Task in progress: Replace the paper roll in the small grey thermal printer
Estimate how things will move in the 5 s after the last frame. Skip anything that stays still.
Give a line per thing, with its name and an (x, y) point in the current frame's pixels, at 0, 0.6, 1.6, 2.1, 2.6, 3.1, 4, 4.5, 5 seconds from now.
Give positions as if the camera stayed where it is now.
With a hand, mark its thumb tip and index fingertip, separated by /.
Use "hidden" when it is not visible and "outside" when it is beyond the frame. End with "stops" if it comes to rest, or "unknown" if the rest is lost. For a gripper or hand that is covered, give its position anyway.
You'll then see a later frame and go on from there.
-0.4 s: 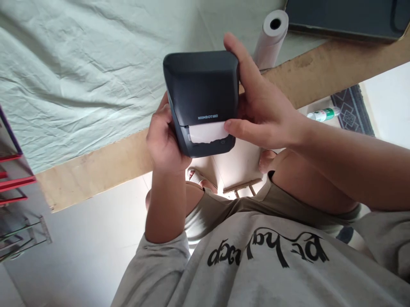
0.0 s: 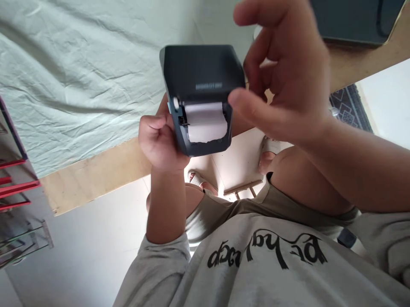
white paper roll with wide core: (205, 117) (212, 108) outside (296, 37) (278, 53) stops
white paper roll with narrow core: (258, 32) (258, 32) (258, 32) (258, 32) (260, 46) hidden (190, 106) (196, 113) (206, 114)
left hand: (158, 104)/(181, 91) (175, 109)/(186, 68) (163, 103)/(175, 69) (168, 98)/(180, 60) (168, 104)/(178, 69) (169, 105)/(178, 69) (165, 103)/(176, 74) (199, 135)/(172, 67) (204, 136)/(174, 69)
right hand: (234, 98)/(233, 25) (221, 91)/(210, 82) (274, 50)/(258, 2) (285, 69)/(316, 0) (257, 66)/(250, 28) (253, 81)/(216, 14) (204, 106)/(209, 98) (209, 148)/(207, 126) unknown

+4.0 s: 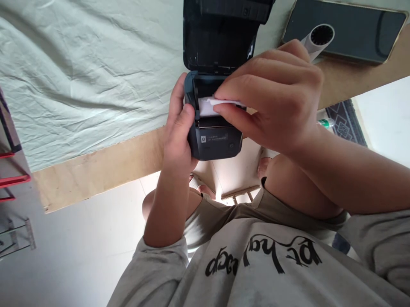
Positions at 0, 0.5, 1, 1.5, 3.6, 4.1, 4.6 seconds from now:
white paper roll with narrow core: (215, 106) (218, 114) (223, 115) hidden (217, 110) (221, 113) hidden
left hand: (182, 102)/(193, 75) (211, 136)/(192, 68) (216, 136)/(194, 70) (199, 130)/(187, 81) (165, 83)/(201, 63) (178, 98)/(203, 72) (191, 103)/(191, 74)
right hand: (220, 107)/(223, 100) (222, 148)/(220, 128) unknown

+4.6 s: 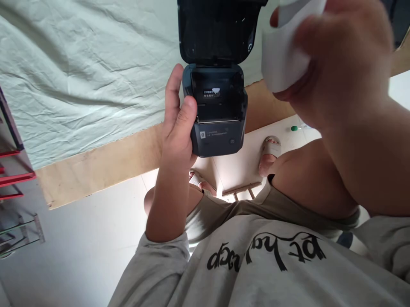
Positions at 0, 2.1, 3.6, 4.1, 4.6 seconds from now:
small grey thermal printer: (215, 104) (217, 102) (215, 108) (212, 101) (202, 101)
left hand: (186, 97)/(186, 67) (200, 109)/(196, 65) (210, 103)/(212, 92) (172, 88)/(201, 66) unknown

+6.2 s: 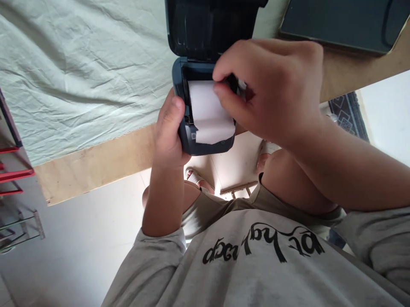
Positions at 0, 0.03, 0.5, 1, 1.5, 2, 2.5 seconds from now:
white paper roll with wide core: (209, 101) (208, 101) (214, 101) (303, 20) (275, 50) (275, 50) hidden
white paper roll with narrow core: (242, 85) (242, 85) (242, 85) (242, 85) (242, 85) (249, 91) (256, 73)
left hand: (168, 91)/(199, 81) (169, 91)/(200, 82) (156, 90)/(196, 95) (152, 84)/(200, 80) (151, 100)/(197, 82) (146, 102)/(199, 87) (158, 99)/(197, 88)
right hand: (226, 82)/(224, 83) (223, 85)/(223, 86) (223, 111)/(216, 76) (276, 52)/(278, 38) (284, 77)/(281, 38) (252, 106)/(235, 79) (254, 99)/(256, 48)

